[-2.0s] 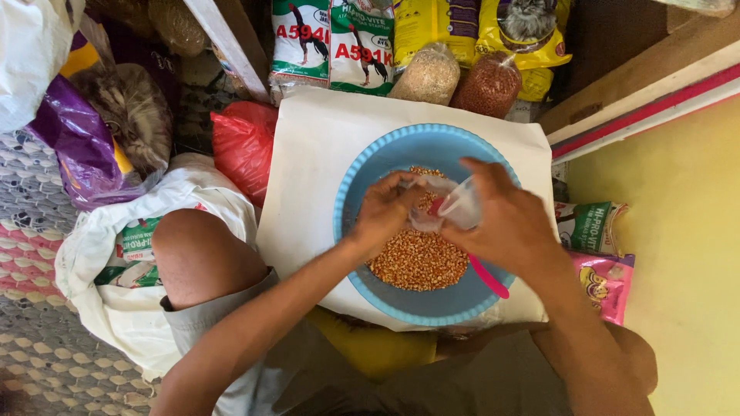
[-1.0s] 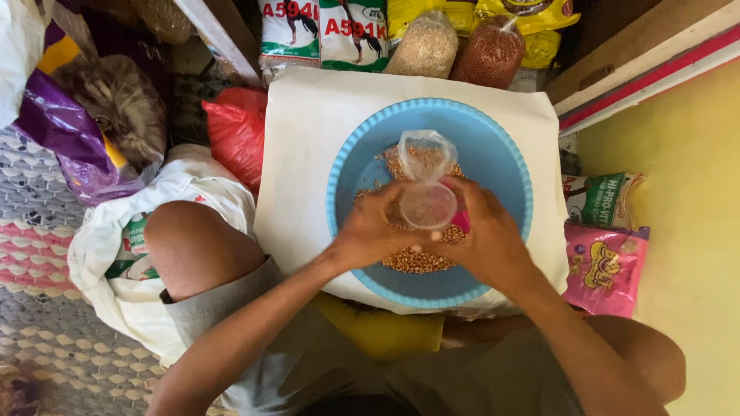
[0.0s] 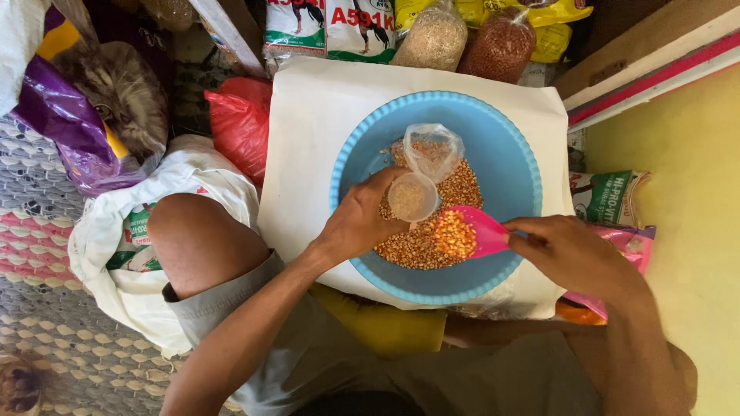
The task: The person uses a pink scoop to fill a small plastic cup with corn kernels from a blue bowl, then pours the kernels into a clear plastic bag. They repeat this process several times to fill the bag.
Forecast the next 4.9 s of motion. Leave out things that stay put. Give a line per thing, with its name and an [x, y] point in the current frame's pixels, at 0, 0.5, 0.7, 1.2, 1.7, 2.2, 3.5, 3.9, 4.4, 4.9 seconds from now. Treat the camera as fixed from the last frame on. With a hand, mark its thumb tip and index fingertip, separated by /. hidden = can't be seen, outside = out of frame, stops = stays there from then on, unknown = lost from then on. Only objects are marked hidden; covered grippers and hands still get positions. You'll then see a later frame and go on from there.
pink plastic scoop: [486, 235] [473, 211] [466, 206] [467, 219] [477, 246] [492, 208] [451, 243] [486, 235] [482, 200] [463, 205]
small clear plastic cup: [412, 198] [422, 218] [425, 217] [422, 213] [421, 209] [422, 216] [422, 209] [418, 203] [425, 217] [426, 217]
left hand: [404, 231]/[408, 176] [412, 244]/[418, 188] [406, 246]/[417, 189] [416, 236]/[428, 183] [419, 235]/[427, 181] [406, 243]/[426, 197] [424, 235]/[429, 177] [406, 234]/[418, 179] [412, 247]/[424, 192] [410, 247]/[423, 189]
right hand: [515, 247]/[505, 237] [502, 230]/[491, 207] [497, 225]/[490, 198] [493, 227]/[498, 229] [499, 243]/[492, 236] [519, 220]/[519, 204] [471, 238]/[468, 233] [516, 238]/[512, 232] [515, 210]/[517, 195] [509, 208]/[512, 196]

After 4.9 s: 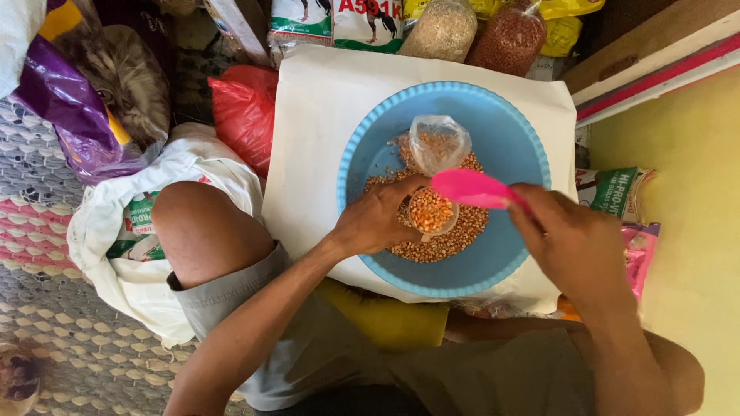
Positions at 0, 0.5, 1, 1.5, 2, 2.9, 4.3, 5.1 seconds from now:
pink plastic scoop: [481, 192] [457, 235] [499, 230] [490, 200] [482, 203] [494, 238] [473, 219] [458, 231]
small clear plastic cup: [431, 211] [429, 209] [427, 208] [430, 218] [432, 219] [428, 208] [424, 219] [420, 224]
left hand: [415, 241]/[428, 183] [428, 234]/[436, 178] [417, 239]/[430, 185] [414, 247]/[427, 190] [414, 246]/[429, 192] [417, 240]/[430, 183] [414, 248]/[431, 195] [409, 251]/[428, 200]
right hand: [517, 202]/[519, 190] [470, 235]/[475, 232] [527, 238]/[524, 235] [517, 214]/[520, 202] [517, 214]/[519, 198] [520, 242]/[515, 238] [503, 233]/[512, 217] [485, 246]/[490, 235]

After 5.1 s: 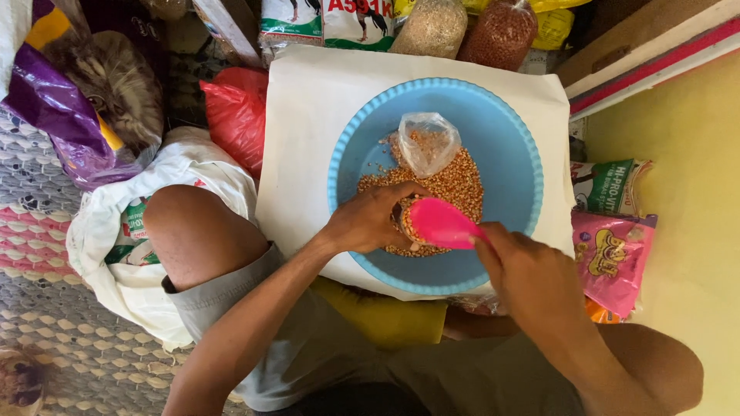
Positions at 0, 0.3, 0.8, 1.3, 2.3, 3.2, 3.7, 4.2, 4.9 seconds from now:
pink plastic scoop: [453, 228] [460, 217] [463, 214] [480, 191] [442, 232] stops
small clear plastic cup: [416, 222] [421, 224] [421, 224] [420, 223] [449, 197] [441, 178] [445, 175] stops
small clear plastic bag: [428, 142] [428, 142] [428, 142] [428, 142] [428, 142] [425, 151] stops
left hand: [405, 249]/[424, 197] [412, 249]/[422, 195] [417, 250]/[425, 192] [416, 253]/[425, 194] [424, 210]/[411, 168] [413, 169]/[428, 145] [418, 155]/[417, 142] stops
right hand: [481, 243]/[486, 232] [487, 236]/[489, 234] [489, 231]/[493, 231] [505, 214]/[513, 221] [444, 226]/[463, 167] [434, 206]/[455, 130] [435, 201]/[458, 152] stops

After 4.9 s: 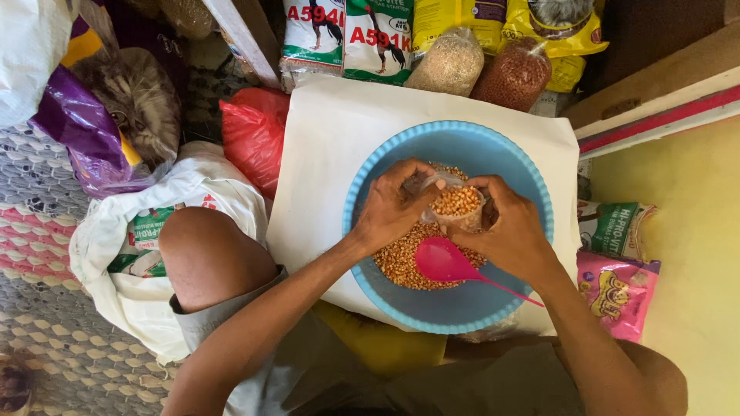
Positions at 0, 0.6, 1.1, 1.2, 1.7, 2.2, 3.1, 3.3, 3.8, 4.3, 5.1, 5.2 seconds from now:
small clear plastic cup: [458, 206] [458, 206] [458, 207] [457, 208] [458, 206] [458, 204] [459, 203] [458, 203] [457, 203] [457, 201] [449, 195] [448, 193]
right hand: [446, 227]/[471, 181] [446, 230]/[469, 183] [442, 233]/[469, 182] [441, 232]/[470, 181] [443, 228]/[468, 179] [442, 225]/[468, 180] [439, 225]/[465, 176] [439, 224]/[466, 175] [437, 228]/[465, 177] [437, 224]/[464, 174] [436, 220]/[458, 164] [437, 215]/[456, 163]

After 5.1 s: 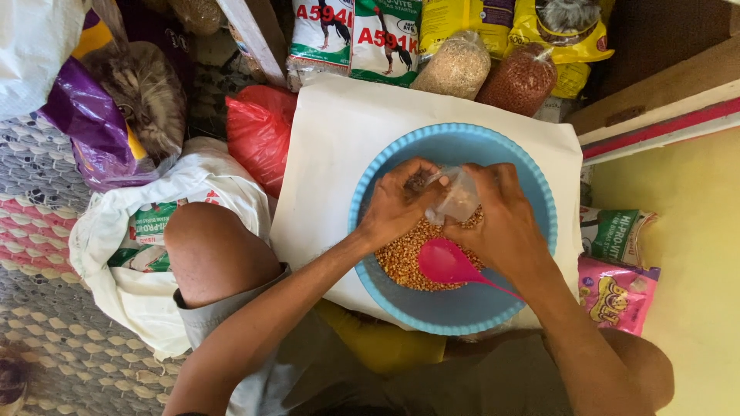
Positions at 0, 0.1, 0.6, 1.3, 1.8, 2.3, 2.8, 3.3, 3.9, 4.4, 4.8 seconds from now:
pink plastic scoop: [459, 267] [459, 267] [459, 267] [459, 267] [459, 255] [460, 248] [506, 244] [498, 241] [446, 269] [503, 266] [516, 237]
small clear plastic cup: [456, 196] [455, 195] [485, 190] [451, 248] [413, 251] [426, 254] [444, 257] [443, 251] [448, 242] [446, 224] [450, 237]
left hand: [440, 185]/[440, 179] [436, 186]/[439, 180] [426, 162]/[431, 164] [452, 289]/[450, 227] [398, 272]/[418, 229] [405, 275]/[431, 233] [430, 277]/[443, 238] [425, 273]/[442, 229] [440, 265]/[459, 218] [437, 252]/[448, 199] [435, 261]/[454, 216]
right hand: [442, 221]/[466, 166] [443, 217]/[464, 165] [467, 211]/[495, 151] [447, 278]/[459, 219] [483, 263]/[487, 261] [479, 251]/[472, 249] [535, 262]/[533, 250] [525, 256]/[532, 245] [471, 262]/[475, 261] [532, 273]/[528, 267] [544, 255]/[547, 241]

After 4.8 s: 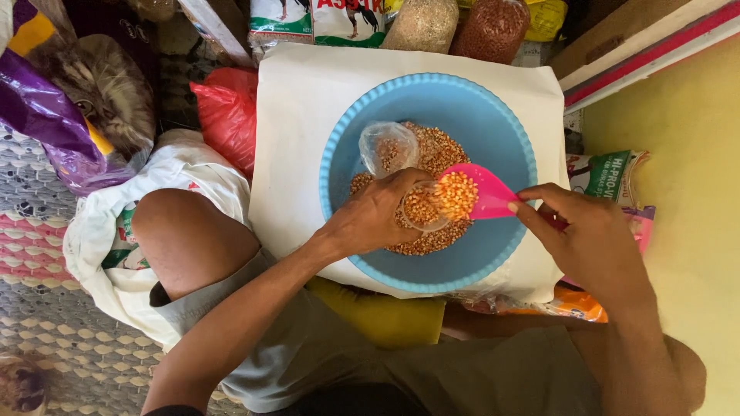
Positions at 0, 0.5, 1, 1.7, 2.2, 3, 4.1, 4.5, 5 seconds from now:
pink plastic scoop: [488, 195] [476, 184] [424, 237] [493, 223] [484, 191] [483, 173] [497, 198] [483, 180] [485, 172]
small clear plastic cup: [425, 206] [429, 207] [425, 200] [421, 189] [425, 204] [425, 207] [423, 196] [425, 204] [426, 205]
left hand: [413, 232]/[427, 183] [410, 235]/[422, 179] [421, 223]/[431, 169] [416, 219]/[417, 161] [415, 232]/[424, 181] [415, 235]/[426, 184] [413, 227]/[420, 170] [414, 233]/[425, 183] [414, 234]/[426, 181]
right hand: [522, 211]/[524, 197] [512, 199]/[516, 189] [443, 231]/[447, 232] [531, 233]/[528, 226] [519, 207]/[521, 191] [517, 186]/[523, 177] [537, 214]/[536, 204] [519, 199]/[524, 182] [519, 187]/[526, 174]

